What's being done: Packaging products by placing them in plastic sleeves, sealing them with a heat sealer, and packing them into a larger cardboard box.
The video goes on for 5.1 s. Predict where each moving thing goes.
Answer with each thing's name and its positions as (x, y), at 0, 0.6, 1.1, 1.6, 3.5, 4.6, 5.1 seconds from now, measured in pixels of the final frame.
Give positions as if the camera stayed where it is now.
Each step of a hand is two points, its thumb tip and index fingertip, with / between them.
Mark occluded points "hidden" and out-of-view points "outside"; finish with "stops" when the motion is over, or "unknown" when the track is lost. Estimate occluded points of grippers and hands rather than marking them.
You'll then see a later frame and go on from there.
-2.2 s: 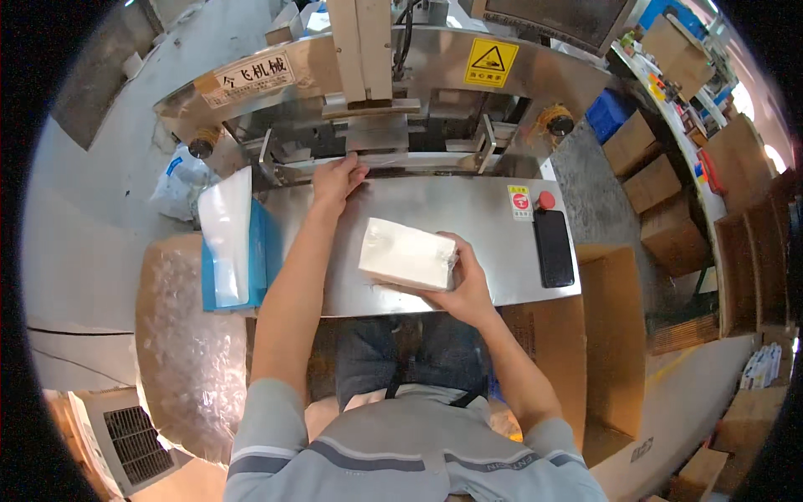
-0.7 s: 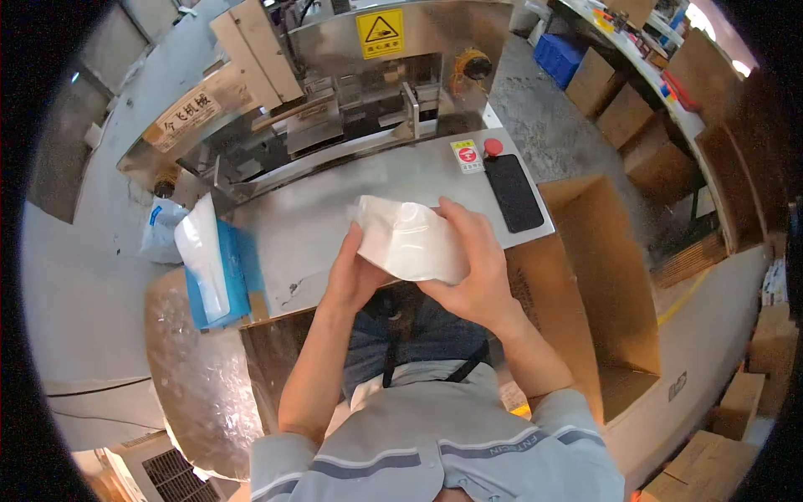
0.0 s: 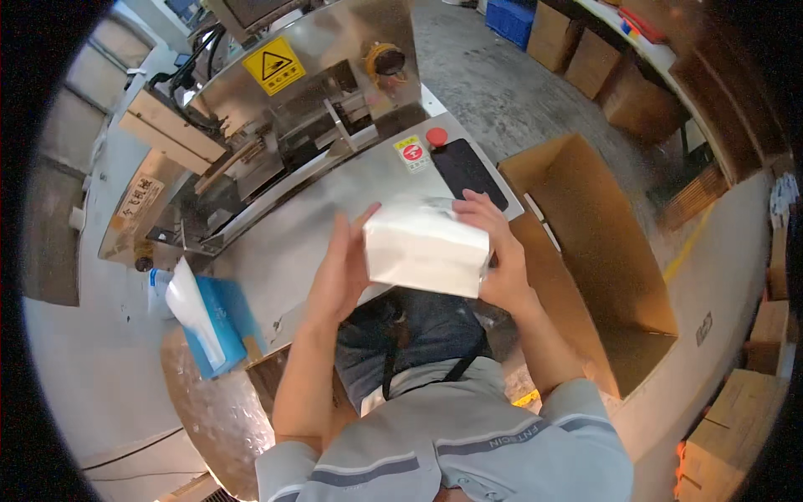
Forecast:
white wrapped tissue pack: (427, 251) (510, 233) (585, 228) (568, 288) (555, 288) hidden hidden
left hand: (355, 217)/(382, 212) (496, 256)/(470, 171) (429, 243)/(411, 203) (426, 247)/(412, 208) (434, 239)/(420, 201) (182, 283)/(168, 281) (172, 312)/(169, 313)
right hand: (447, 264)/(463, 215) (531, 256)/(526, 218) (601, 242)/(606, 228) (570, 293)/(578, 282) (562, 307)/(563, 303) (557, 244)/(556, 229) (478, 241)/(471, 221)

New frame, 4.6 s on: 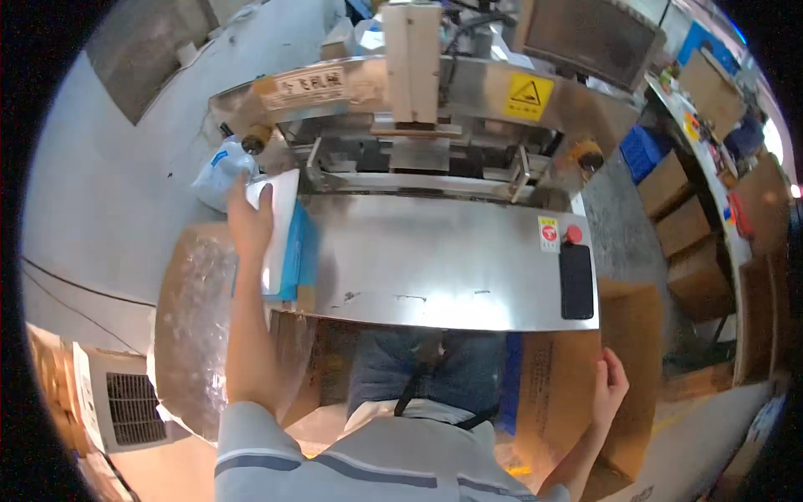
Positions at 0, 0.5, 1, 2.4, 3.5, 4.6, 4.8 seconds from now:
clear plastic sleeve: hidden (247, 198) (427, 340) (420, 360) (418, 210) (418, 201) (420, 195)
left hand: (275, 191)/(258, 178) (237, 207)/(232, 205) (409, 331)/(412, 323) (390, 359)/(396, 352) (422, 199)/(407, 170) (431, 280)/(405, 247) (423, 273)/(384, 239)
right hand: (605, 362)/(609, 350) (565, 330)/(567, 313) (441, 327)/(446, 309) (452, 370)/(450, 364) (429, 189)/(432, 164) (428, 163)/(432, 142) (428, 159)/(431, 138)

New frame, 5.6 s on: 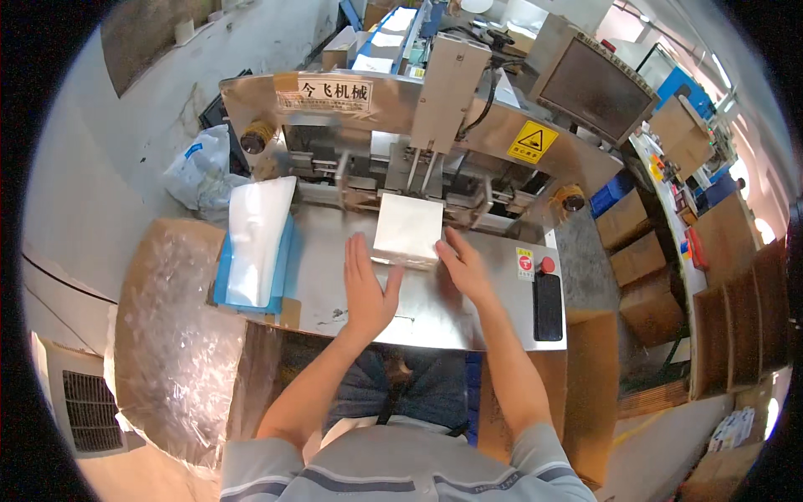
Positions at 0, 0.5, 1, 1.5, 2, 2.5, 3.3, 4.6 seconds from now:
white wrapped tissue pack: (408, 228) (415, 236) (414, 295) (483, 313) (603, 382) (516, 446) hidden hidden
left hand: (402, 269)/(364, 238) (393, 258)/(385, 234) (388, 269)/(398, 269) (389, 212)/(390, 216) (374, 212)/(377, 209) (460, 324)/(467, 307) (459, 326)/(473, 315) (247, 204)/(232, 206)
right hand: (443, 243)/(453, 229) (450, 239)/(452, 222) (440, 304)/(446, 276) (509, 314)/(506, 301) (612, 391)/(614, 387) (519, 444)/(525, 447) (544, 367)/(541, 362) (549, 373)/(558, 360)

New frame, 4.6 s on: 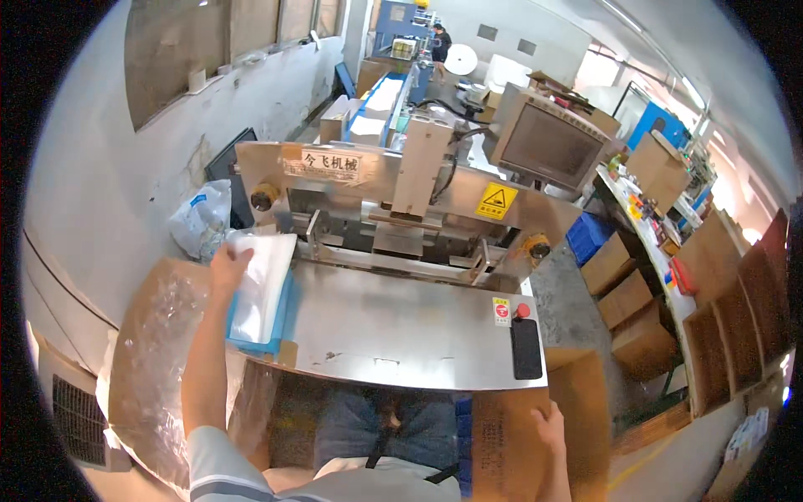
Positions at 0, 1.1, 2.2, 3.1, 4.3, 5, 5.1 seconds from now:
clear plastic sleeve: (255, 251) (411, 404) (407, 366) (399, 287) (397, 276) hidden hidden
left hand: (255, 253)/(241, 253) (399, 395)/(391, 393) (381, 358)/(377, 359) (403, 249)/(401, 233) (404, 347)/(380, 315) (397, 339)/(364, 308) (395, 337)/(362, 307)
right hand: (538, 412)/(546, 400) (441, 385)/(445, 383) (444, 372)/(445, 371) (413, 271)/(419, 252) (409, 252)/(415, 231) (436, 285)/(446, 267) (437, 296)/(445, 282)

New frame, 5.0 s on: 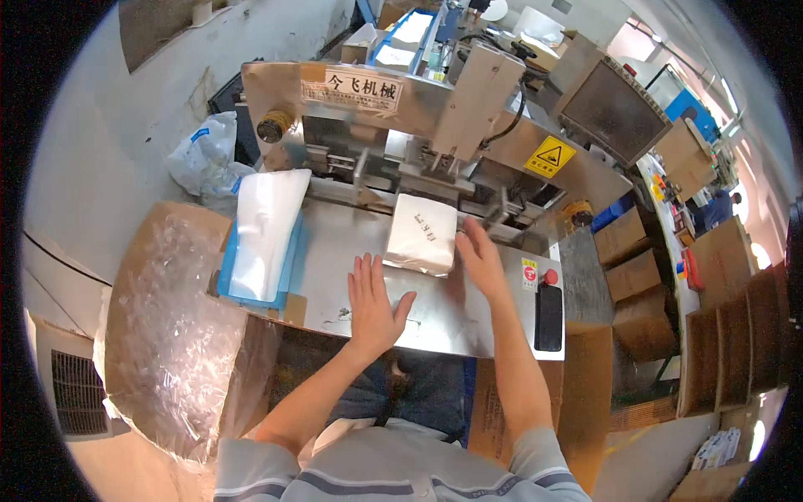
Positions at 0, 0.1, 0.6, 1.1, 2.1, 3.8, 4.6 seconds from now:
white wrapped tissue pack: (422, 233) (422, 233) (422, 234) (433, 279) (490, 333) (480, 333) (577, 412)
left hand: (415, 297)/(380, 260) (412, 294)/(378, 258) (417, 229)/(393, 213) (400, 213)/(407, 221) (435, 228)/(431, 226) (133, 276)/(138, 271) (482, 355)/(501, 310)
right hand: (462, 237)/(472, 218) (462, 251)/(469, 234) (444, 236)/(454, 229) (453, 289)/(472, 254) (502, 353)/(521, 307) (497, 350)/(509, 309) (568, 423)/(589, 405)

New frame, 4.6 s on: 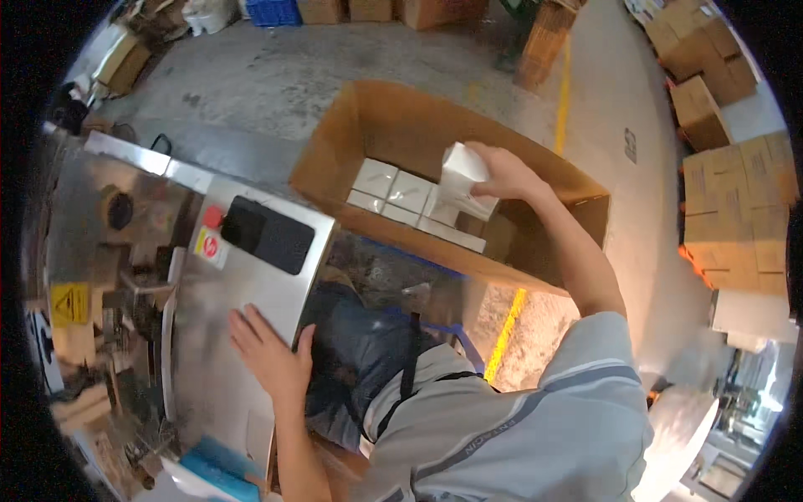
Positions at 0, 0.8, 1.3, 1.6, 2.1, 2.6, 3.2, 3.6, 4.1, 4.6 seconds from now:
white wrapped tissue pack: (467, 179) (475, 214) hidden hidden hidden hidden hidden hidden hidden hidden
clear plastic sleeve: hidden hidden hidden hidden (186, 488) (283, 449) (298, 434) (310, 427) (293, 439) (252, 421)
left hand: (309, 328)/(250, 307) (312, 336)/(251, 314) (281, 369)/(278, 356) (183, 480)/(181, 498) (188, 498)/(184, 495) (269, 462)/(266, 456) (297, 436)/(286, 423) (302, 438)/(295, 436) (298, 464)/(290, 457) (239, 436)/(241, 436)
right hand: (479, 192)/(471, 148) (451, 238)/(449, 231) (397, 183)/(387, 168) (405, 204)/(395, 188) (300, 281)/(283, 264) (268, 426)/(268, 421) (295, 422)/(291, 416) (307, 412)/(303, 403) (313, 418)/(312, 412) (252, 392)/(255, 386)

